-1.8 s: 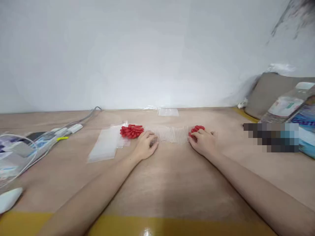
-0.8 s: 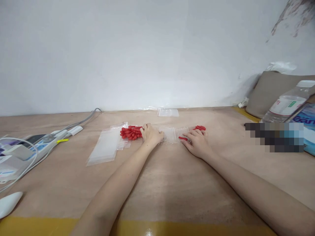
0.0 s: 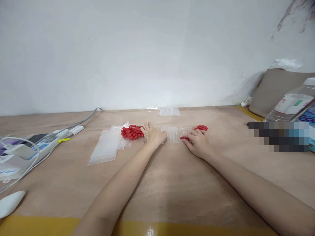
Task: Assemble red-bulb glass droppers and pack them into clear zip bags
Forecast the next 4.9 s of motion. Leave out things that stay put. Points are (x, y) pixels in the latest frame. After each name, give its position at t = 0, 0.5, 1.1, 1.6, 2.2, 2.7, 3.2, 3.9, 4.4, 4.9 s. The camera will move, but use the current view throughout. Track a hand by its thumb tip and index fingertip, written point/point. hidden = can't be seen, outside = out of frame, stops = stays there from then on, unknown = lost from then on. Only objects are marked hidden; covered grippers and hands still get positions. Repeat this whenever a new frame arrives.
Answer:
red rubber bulb: (185, 138) (185, 137) (182, 140) (179, 144) (179, 145) (180, 147) (181, 148) (179, 149) (179, 150) (192, 131)
clear glass dropper tube: (161, 133) (163, 128) (166, 143) (168, 144) (169, 146) (169, 147) (170, 148) (169, 148) (169, 149) (177, 135)
left hand: (164, 131)/(159, 133) (163, 125)/(161, 128) (166, 145)/(169, 144) (167, 146)/(170, 145) (167, 147)/(171, 146) (168, 149)/(172, 147) (170, 150)/(173, 148) (170, 150)/(170, 148) (172, 151)/(173, 149) (168, 146)/(169, 133)
right hand: (184, 139)/(183, 139) (186, 138)/(185, 138) (182, 142)/(178, 140) (179, 145)/(175, 144) (179, 146)/(175, 146) (178, 149)/(176, 149) (177, 150)/(176, 149) (177, 151)/(175, 151) (175, 151)/(171, 150) (186, 131)/(187, 131)

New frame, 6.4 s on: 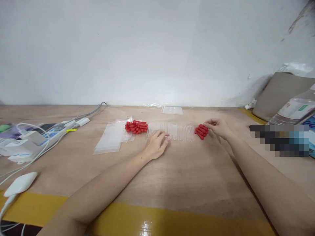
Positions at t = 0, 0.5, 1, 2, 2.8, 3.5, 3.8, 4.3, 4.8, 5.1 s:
red rubber bulb: (203, 127) (185, 137) (183, 144) (182, 143) (182, 144) (181, 146) (182, 145) (180, 149) (194, 130) (226, 114)
clear glass dropper tube: hidden (166, 131) (171, 131) (171, 142) (172, 143) (172, 145) (172, 145) (171, 148) (179, 137) (219, 126)
left hand: (169, 139)/(170, 136) (168, 131)/(165, 130) (170, 128)/(165, 128) (166, 145)/(171, 142) (165, 145)/(173, 142) (166, 146)/(173, 145) (170, 146)/(171, 145) (171, 149)/(173, 150) (169, 144)/(170, 135) (168, 142)/(168, 140)
right hand: (203, 125)/(204, 125) (187, 135)/(185, 134) (183, 145)/(182, 145) (182, 145)/(178, 143) (181, 145)/(178, 145) (181, 147)/(177, 147) (179, 147)/(178, 147) (177, 151)/(176, 151) (187, 132)/(189, 128) (218, 116)/(222, 112)

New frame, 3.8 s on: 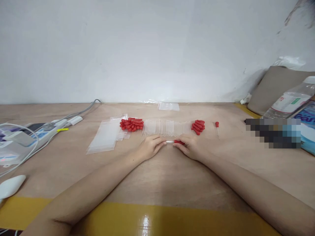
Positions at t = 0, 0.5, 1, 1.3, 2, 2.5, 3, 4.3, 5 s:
red rubber bulb: (217, 124) (217, 124) (217, 124) (217, 124) (217, 123) (208, 124) hidden (208, 124) (208, 124)
red rubber bulb: (178, 142) (176, 145) (190, 126) (221, 109) (205, 124) stops
clear glass dropper tube: (168, 142) (166, 145) (174, 134) (214, 121) (209, 133) stops
red rubber bulb: hidden hidden hidden hidden hidden hidden (199, 121) (173, 138) (173, 141)
clear glass dropper tube: hidden hidden hidden hidden hidden hidden (161, 128) (163, 139) (163, 142)
left hand: (166, 143)/(167, 142) (167, 146)/(169, 147) (164, 141)/(166, 131) (163, 139)/(164, 136) (164, 140)/(164, 140) (160, 135)/(159, 133) (162, 123)/(158, 123) (160, 140)/(163, 139) (161, 143)/(165, 141)
right hand: (175, 144)/(174, 144) (173, 148)/(172, 148) (183, 128)/(185, 124) (213, 111)/(217, 107) (214, 124)/(217, 120) (208, 121)/(209, 120) (197, 122)/(200, 124) (174, 140)/(168, 139) (172, 144)/(169, 144)

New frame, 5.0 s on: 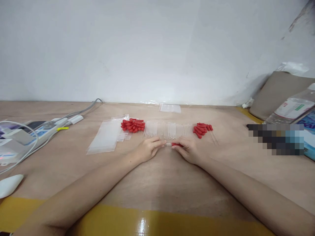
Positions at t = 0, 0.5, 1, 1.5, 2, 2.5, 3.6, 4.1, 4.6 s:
red rubber bulb: (175, 144) (176, 145) (176, 145) (175, 143) (212, 114) (207, 126) hidden (207, 125) (207, 125)
clear glass dropper tube: (165, 144) (166, 145) (166, 145) (166, 143) (210, 130) (213, 136) hidden (212, 136) (212, 136)
red rubber bulb: hidden hidden hidden hidden hidden hidden (202, 119) (179, 136) (178, 138)
clear glass dropper tube: hidden hidden hidden hidden hidden hidden (168, 128) (165, 134) (167, 137)
left hand: (163, 146)/(167, 143) (165, 147)/(168, 145) (164, 146)/(166, 146) (166, 145)/(167, 145) (164, 141)/(166, 138) (164, 142)/(165, 140) (169, 125)/(164, 126) (158, 138)/(162, 135) (161, 141)/(167, 137)
right hand: (174, 146)/(171, 146) (173, 147)/(170, 146) (174, 147)/(172, 147) (173, 145)/(169, 145) (207, 111)/(208, 109) (207, 122)/(207, 121) (202, 120)/(199, 120) (179, 138)/(175, 136) (177, 140)/(174, 139)

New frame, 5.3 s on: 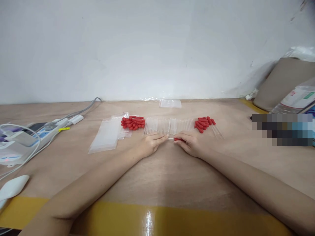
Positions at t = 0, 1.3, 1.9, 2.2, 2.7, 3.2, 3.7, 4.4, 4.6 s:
red rubber bulb: (178, 139) (217, 113) hidden hidden hidden (214, 121) stops
clear glass dropper tube: (168, 139) (220, 127) hidden hidden hidden (219, 130) stops
red rubber bulb: hidden hidden (200, 120) (200, 121) (193, 120) (177, 136) (177, 136) (178, 139) (178, 139)
clear glass dropper tube: hidden hidden hidden (169, 125) (170, 119) (166, 134) (167, 136) (168, 139) (168, 139)
left hand: (162, 141)/(172, 137) (164, 138)/(165, 134) (164, 130)/(163, 130) (171, 123)/(167, 123) (168, 121)/(165, 120) (159, 135)/(164, 133) (159, 138)/(166, 136) (159, 140)/(168, 138) (161, 140)/(168, 138)
right hand: (177, 141)/(173, 141) (216, 114)/(214, 111) (199, 121)/(203, 124) (200, 122)/(203, 126) (192, 120)/(192, 117) (177, 138)/(174, 137) (178, 138)/(173, 138) (177, 140)/(173, 140) (175, 141)/(172, 140)

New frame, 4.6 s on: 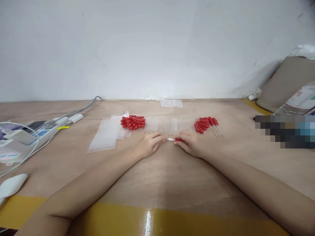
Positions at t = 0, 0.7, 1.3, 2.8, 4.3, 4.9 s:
red rubber bulb: (179, 140) (178, 141) (183, 130) (208, 120) stops
clear glass dropper tube: (169, 140) (168, 141) (172, 137) (214, 130) stops
red rubber bulb: hidden hidden hidden (184, 129) (180, 135) (180, 135)
clear glass dropper tube: hidden hidden hidden (171, 125) (167, 132) (169, 135)
left hand: (162, 140)/(169, 138) (165, 143)/(170, 141) (169, 143)/(173, 138) (174, 122)/(168, 123) (162, 135)/(166, 133) (165, 138)/(169, 135)
right hand: (176, 142)/(172, 140) (176, 143)/(174, 142) (176, 132)/(178, 125) (184, 131)/(182, 127) (180, 137)/(176, 135) (180, 137)/(176, 136)

